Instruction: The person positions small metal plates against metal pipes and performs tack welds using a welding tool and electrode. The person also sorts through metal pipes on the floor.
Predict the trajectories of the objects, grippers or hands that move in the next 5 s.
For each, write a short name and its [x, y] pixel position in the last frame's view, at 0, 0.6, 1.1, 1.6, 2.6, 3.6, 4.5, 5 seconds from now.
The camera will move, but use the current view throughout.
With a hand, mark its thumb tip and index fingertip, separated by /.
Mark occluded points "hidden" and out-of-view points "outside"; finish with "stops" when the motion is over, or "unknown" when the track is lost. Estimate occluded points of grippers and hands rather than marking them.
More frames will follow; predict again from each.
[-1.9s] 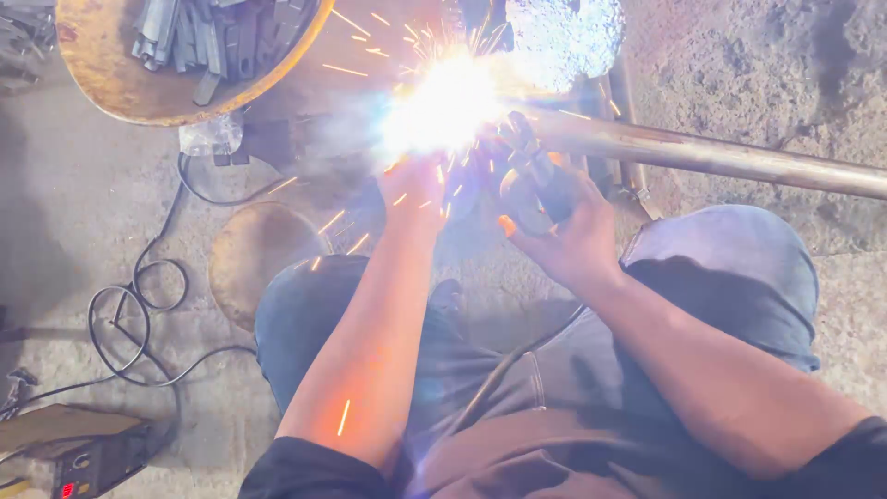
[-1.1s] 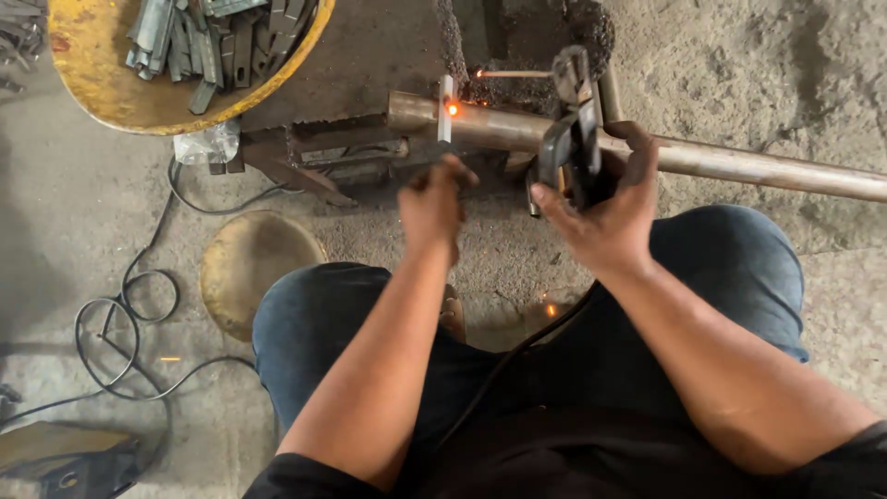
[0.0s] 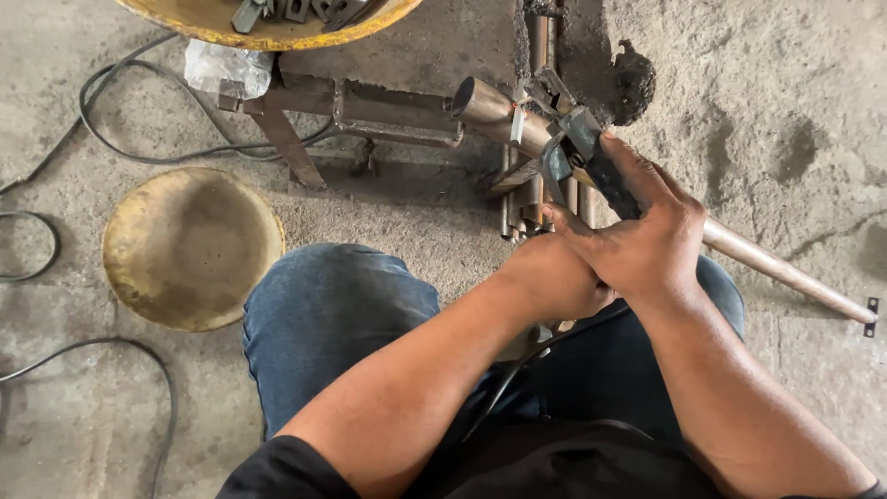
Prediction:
welding electrode holder: [588, 150] [591, 154] [587, 150] [585, 154] [612, 183] [604, 194] stops
left hand: [609, 290]/[598, 282] [616, 287]/[628, 246] [613, 285]/[601, 276] [607, 284]/[617, 255] [577, 304]/[567, 277] [579, 308]/[556, 281] [577, 315]/[556, 283] [564, 302]/[545, 248]
right hand: [556, 215]/[607, 135] [556, 208]/[605, 136] [556, 211]/[605, 133] [554, 206]/[599, 133] [561, 219]/[613, 175] [558, 226]/[612, 183] [556, 232]/[615, 181] [556, 234]/[597, 181]

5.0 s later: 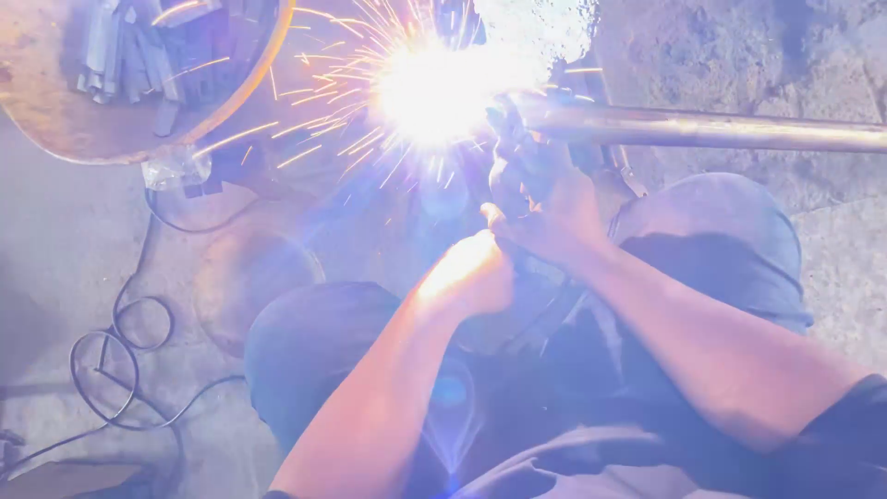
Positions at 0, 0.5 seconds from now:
welding electrode holder: [524, 155] [848, 118]
left hand: [530, 276]/[500, 225] [522, 318]/[505, 298]
right hand: [489, 213]/[501, 145] [875, 102]/[836, 102]

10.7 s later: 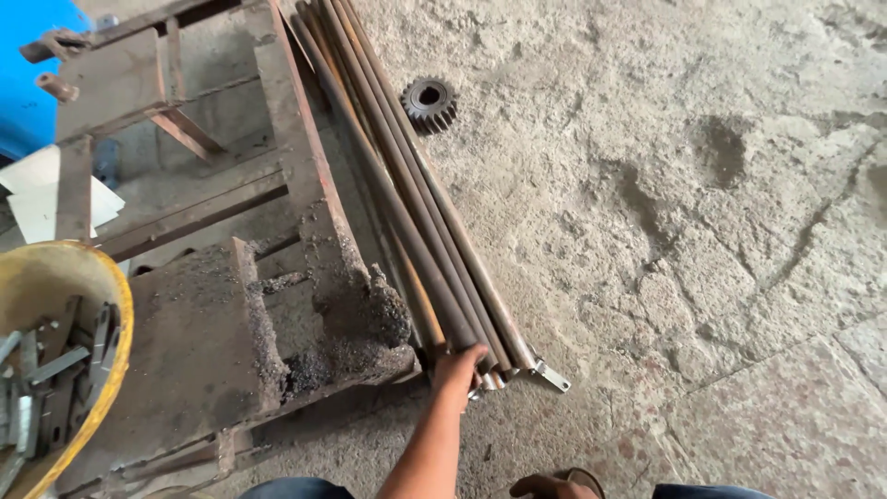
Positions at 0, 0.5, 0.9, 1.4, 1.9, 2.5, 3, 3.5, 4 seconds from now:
dark rusty metal pipe: [392, 194] [399, 163] [376, 150] [326, 243] [319, 211] [285, 219] [306, 262] [350, 315] [368, 341]
left hand: [484, 347]/[464, 341] [502, 263]/[503, 270] [490, 249]/[491, 245] [418, 422]/[417, 422] [412, 471]/[390, 439] [423, 443]/[381, 420] [420, 415]/[356, 398] [416, 425]/[419, 413] [405, 409]/[399, 392]

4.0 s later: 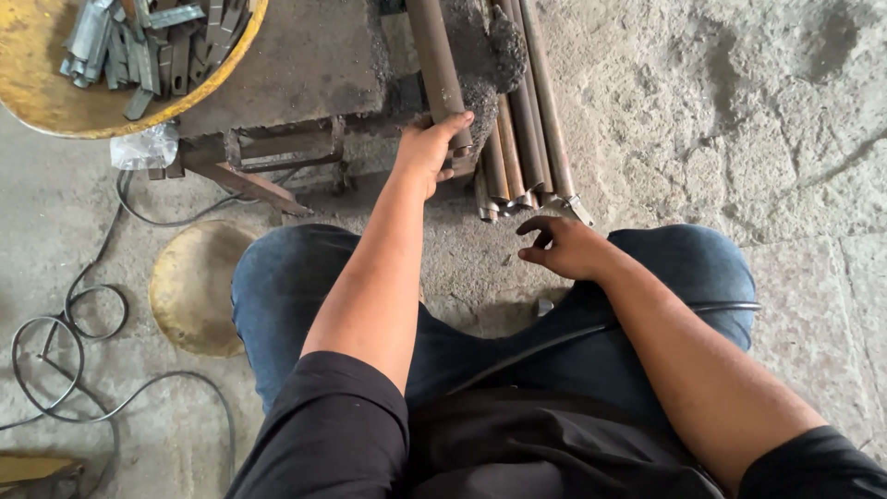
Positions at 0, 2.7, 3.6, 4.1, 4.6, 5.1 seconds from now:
welding electrode holder: hidden [830, 126] [547, 194] [535, 192] [525, 196] [525, 196]
dark rusty metal pipe: [439, 67] [420, 122] stops
dark flat metal strip: hidden [354, 42] [465, 156] stops
left hand: [469, 119]/[456, 120] [333, 102]/[334, 109] [419, 173]/[422, 168] stops
right hand: [521, 256]/[522, 231] [857, 90]/[856, 91] [510, 253]/[567, 188] [504, 259]/[558, 188] [500, 260]/[550, 190] [502, 260]/[548, 191]

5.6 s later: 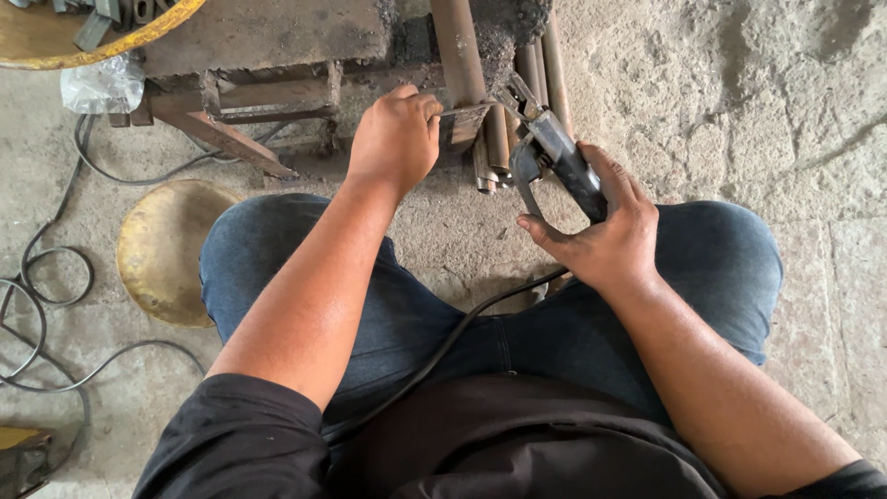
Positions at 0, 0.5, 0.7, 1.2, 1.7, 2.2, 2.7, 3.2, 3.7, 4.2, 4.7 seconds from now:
welding electrode holder: [557, 150] [557, 149] [554, 154] [575, 138] [596, 122] [612, 89] [469, 74] [452, 73] [460, 81] [496, 93] [538, 59]
small rectangular metal spacer: [466, 126] [466, 126] [466, 126] [466, 126] [466, 126] [423, 112] outside outside outside outside outside
left hand: [433, 115]/[433, 111] [436, 116]/[437, 115] [433, 112]/[431, 116] [443, 123]/[431, 113] [433, 118]/[434, 113] [418, 121]/[422, 90] [292, 3]/outside outside outside outside outside
right hand: [524, 220]/[584, 147] [524, 219]/[587, 143] [521, 220]/[582, 144] [526, 210]/[590, 139] [547, 206]/[642, 124] [576, 179]/[657, 99] [474, 164]/[505, 52] [465, 164]/[479, 56] [477, 169]/[487, 60] [495, 159]/[509, 66] [526, 147]/[572, 48]

